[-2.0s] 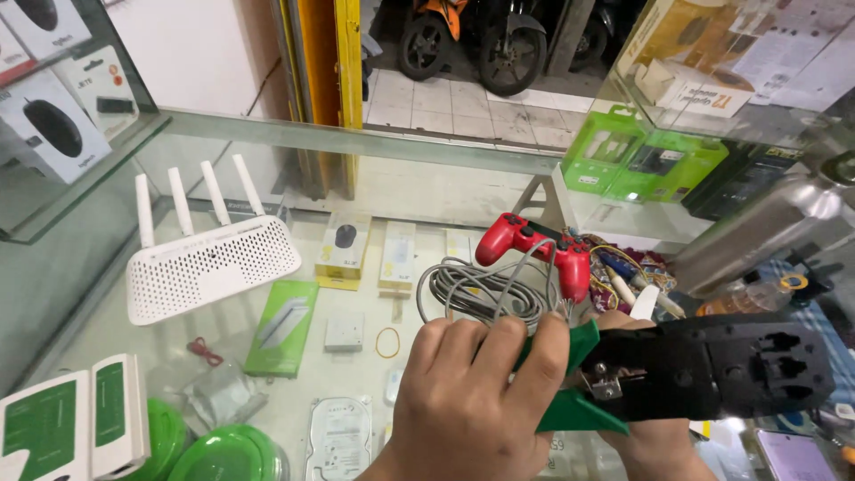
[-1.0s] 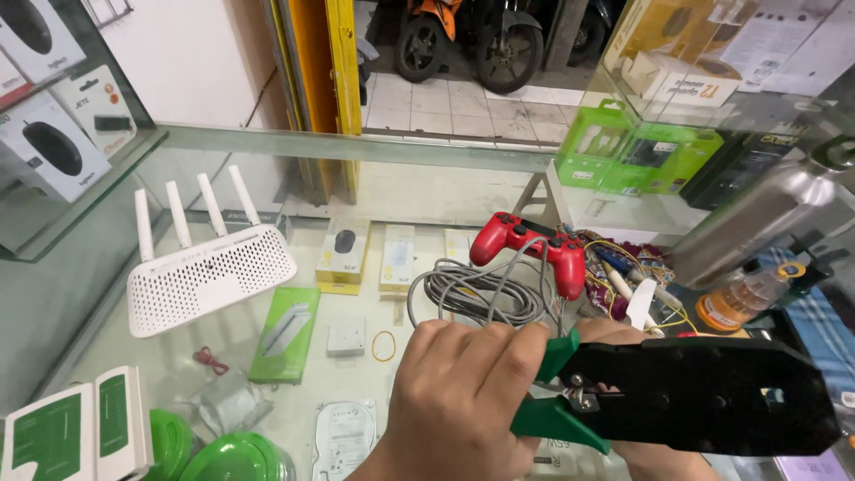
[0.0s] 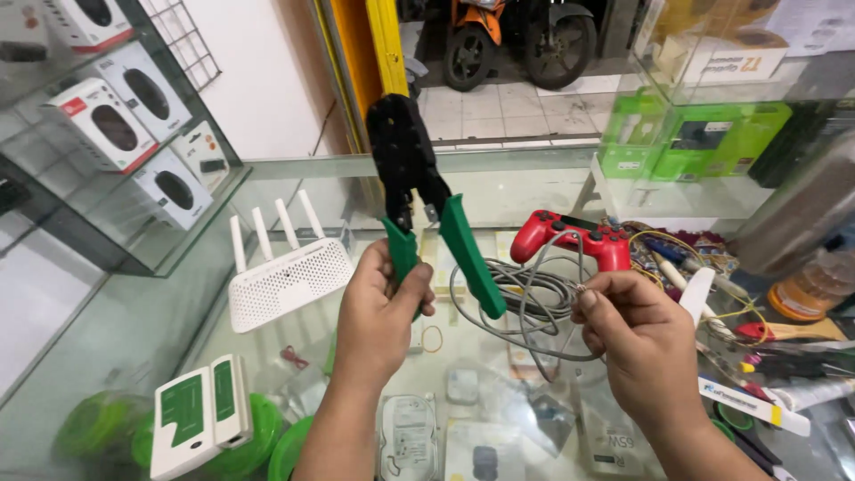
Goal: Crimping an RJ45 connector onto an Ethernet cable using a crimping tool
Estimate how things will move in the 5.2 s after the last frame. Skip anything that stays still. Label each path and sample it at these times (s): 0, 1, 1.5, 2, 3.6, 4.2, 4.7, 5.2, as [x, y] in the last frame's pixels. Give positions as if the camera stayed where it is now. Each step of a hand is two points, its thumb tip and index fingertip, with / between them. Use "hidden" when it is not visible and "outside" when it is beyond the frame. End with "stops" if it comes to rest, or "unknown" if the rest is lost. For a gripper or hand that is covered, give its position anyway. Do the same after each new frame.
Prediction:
black crimping tool with green handles: [419, 194] [516, 276] [582, 317] [582, 333] [577, 389] [576, 399] [541, 293] [532, 302]
grey Ethernet cable: [528, 294] [558, 318] [458, 264] [522, 279] [503, 284] [514, 283] [497, 279] [496, 282]
left hand: [422, 267]/[418, 254] [504, 336]/[465, 236] [520, 359]/[505, 266] [496, 343]/[507, 301] [500, 350]/[519, 335] [520, 354]/[522, 345] [514, 354]/[518, 329] [511, 375]/[518, 373]
right hand: [588, 295]/[583, 295] [587, 294]/[584, 295] [524, 397]/[522, 378] [459, 439]/[462, 433] [586, 383]/[609, 403] [565, 347]/[554, 336] [557, 332]/[557, 333] [555, 330]/[554, 347]

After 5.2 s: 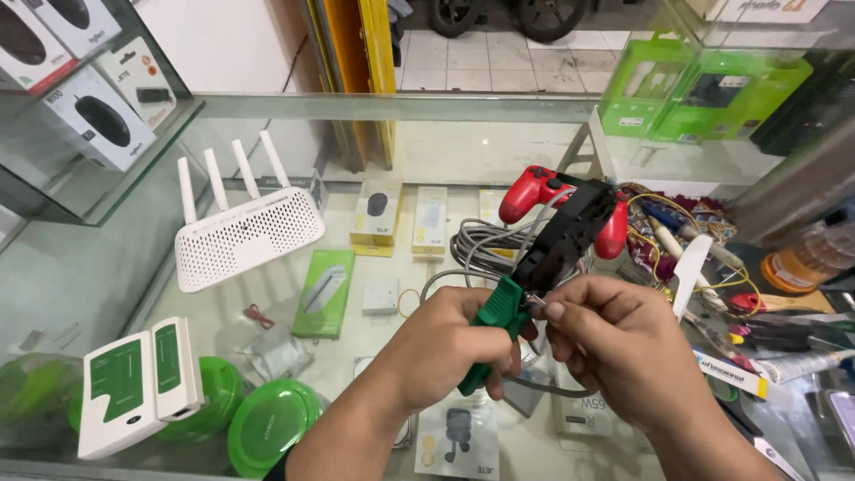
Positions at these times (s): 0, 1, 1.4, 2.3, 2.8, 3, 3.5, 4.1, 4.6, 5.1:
black crimping tool with green handles: [534, 274] [534, 275] [534, 275] [544, 272] [542, 272] [545, 273] [542, 276] [529, 264] [551, 280] [567, 296]
left hand: [505, 359]/[514, 357] [507, 350]/[494, 348] [510, 337]/[501, 330] [514, 343]/[510, 334] [516, 341]/[503, 338] [521, 339]/[501, 338] [521, 341]/[508, 330] [510, 344]/[500, 334] [521, 329]/[505, 279] [488, 316]/[486, 264]
right hand: [553, 305]/[551, 323] [540, 306]/[543, 324] [542, 301]/[549, 307] [547, 302]/[551, 316] [545, 302]/[551, 315] [547, 302]/[555, 318] [550, 305]/[562, 324] [544, 297]/[542, 305] [553, 303]/[549, 304] [572, 310]/[578, 333]

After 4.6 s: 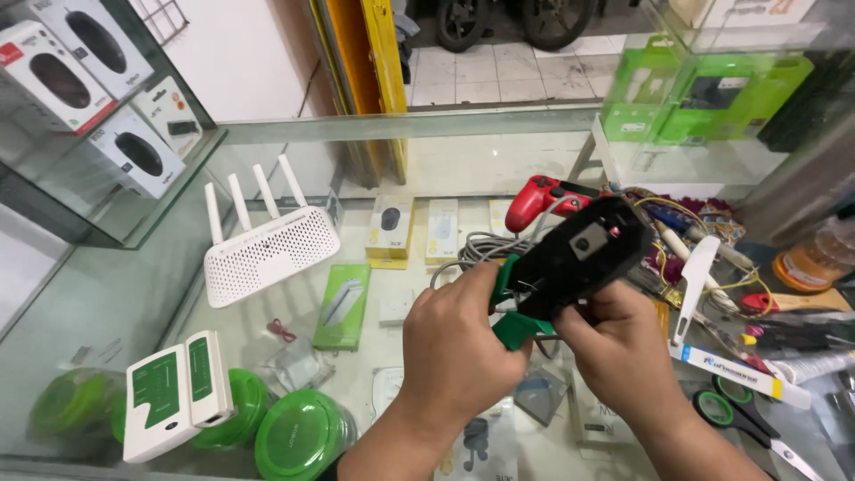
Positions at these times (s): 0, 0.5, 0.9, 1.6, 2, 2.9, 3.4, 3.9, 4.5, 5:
black crimping tool with green handles: [550, 283] [566, 297] [564, 297] [573, 310] [559, 275] [385, 247] [392, 254] stops
grey Ethernet cable: [492, 250] [493, 248] [496, 247] [503, 250] [487, 242] [520, 272] [520, 278] [552, 259] [502, 249] [516, 248]
left hand: [524, 331]/[506, 284] [490, 319]/[485, 270] [482, 314]/[485, 272] [470, 314]/[487, 278] [502, 316]/[482, 261] [421, 269]/[348, 263] [425, 277]/[357, 268] [540, 284]/[537, 236] [533, 304]/[517, 327] [545, 316]/[535, 335]
right hand: [557, 307]/[553, 308] [577, 313]/[584, 335] [591, 325]/[587, 340] [587, 318]/[588, 338] [570, 298]/[574, 308] [601, 242]/[587, 250] [572, 283]/[584, 201] [584, 260]/[588, 207] [552, 301]/[552, 277] [579, 286]/[577, 286]

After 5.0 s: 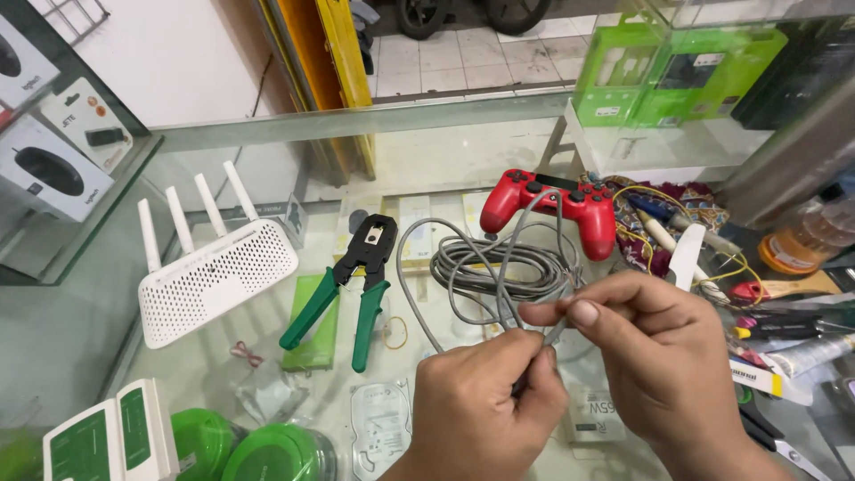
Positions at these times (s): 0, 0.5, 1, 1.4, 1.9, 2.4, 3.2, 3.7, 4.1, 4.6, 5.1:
grey Ethernet cable: [501, 271] [499, 276] [496, 274] [492, 275] [490, 275] [497, 272] [498, 272] [499, 273] [510, 254] [502, 256] [504, 249]
left hand: [541, 354]/[531, 377] [542, 354]/[527, 387] [533, 345]/[521, 375] [526, 342]/[516, 368] [531, 339]/[524, 366] [541, 344]/[530, 367] [535, 352]/[546, 355] [545, 335]/[525, 347] [531, 296]/[541, 286] [517, 288]/[520, 292] [522, 297]/[520, 296]
right hand: [576, 312]/[574, 311] [597, 286]/[588, 291] [584, 306]/[577, 273] [578, 305]/[572, 310] [576, 308]/[565, 288] [568, 306]/[565, 307] [573, 314]/[556, 305] [558, 308]/[548, 302] [559, 285]/[543, 288] [542, 294]/[534, 291] [549, 296]/[546, 299]

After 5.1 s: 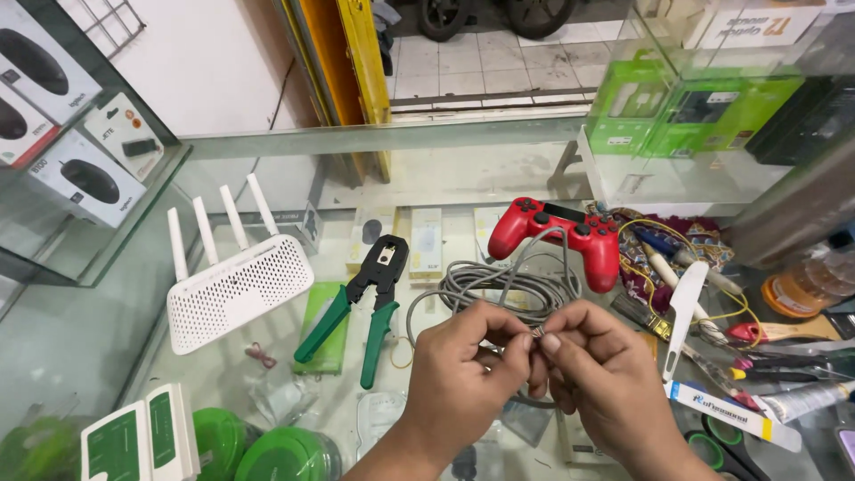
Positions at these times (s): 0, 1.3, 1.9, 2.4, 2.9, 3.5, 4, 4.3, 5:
left hand: [522, 341]/[521, 339] [520, 334]/[522, 322] [516, 329]/[521, 323] [526, 344]/[526, 333] [524, 349]/[519, 351] [553, 350]/[541, 380] [553, 353]/[542, 383] [554, 355]/[536, 392] [550, 353]/[549, 381]
right hand: [548, 336]/[546, 338] [555, 333]/[542, 334] [549, 335]/[538, 332] [550, 335]/[545, 340] [554, 337]/[550, 340] [570, 331]/[560, 327] [569, 337]/[566, 336] [570, 337]/[558, 329] [593, 331]/[591, 310]

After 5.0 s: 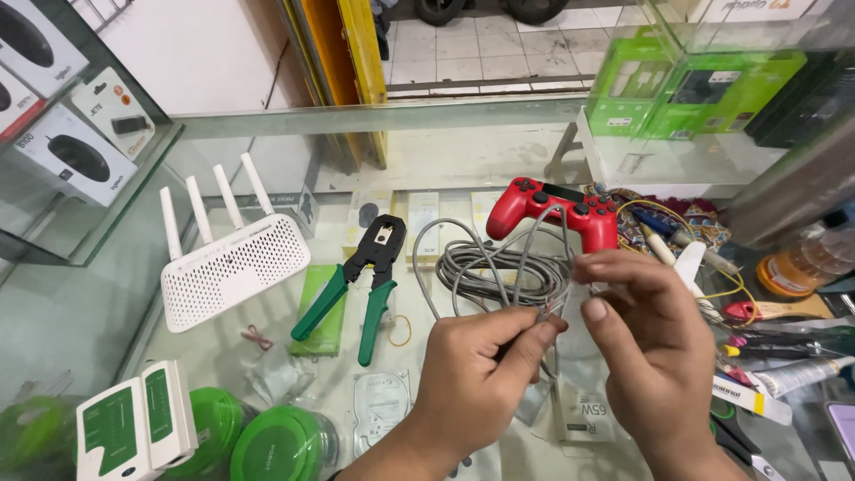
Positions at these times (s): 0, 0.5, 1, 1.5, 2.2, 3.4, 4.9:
grey Ethernet cable: [501, 273] [494, 274] [499, 275] [496, 274] [502, 276] [507, 279] [525, 292]
left hand: [550, 324]/[549, 352] [541, 323]/[535, 347] [543, 320]/[535, 346] [540, 320]/[525, 353] [529, 350]/[529, 365] [532, 363]/[530, 400] [531, 349]/[533, 382]
right hand: [593, 303]/[592, 283] [564, 308]/[554, 299] [568, 305]/[560, 302] [566, 324]/[558, 315] [556, 345]/[540, 326] [558, 356]/[553, 354] [583, 307]/[570, 311]

